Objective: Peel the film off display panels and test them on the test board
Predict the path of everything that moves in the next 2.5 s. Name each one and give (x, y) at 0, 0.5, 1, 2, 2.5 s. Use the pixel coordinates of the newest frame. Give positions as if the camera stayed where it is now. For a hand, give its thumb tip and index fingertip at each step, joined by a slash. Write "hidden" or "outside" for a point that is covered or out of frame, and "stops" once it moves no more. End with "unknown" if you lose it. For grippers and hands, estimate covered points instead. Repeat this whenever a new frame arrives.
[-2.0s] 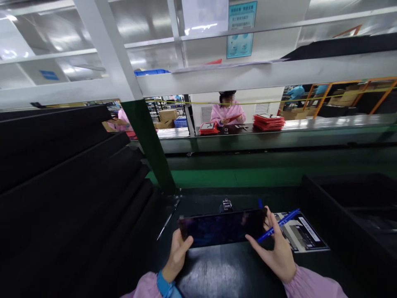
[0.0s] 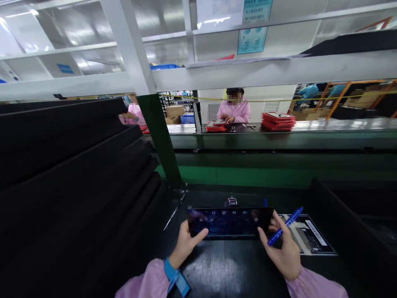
left hand: (206, 227)/(199, 217) (194, 214)/(200, 214) (192, 217)/(198, 215) (205, 224)/(202, 218) (205, 226)/(193, 209)

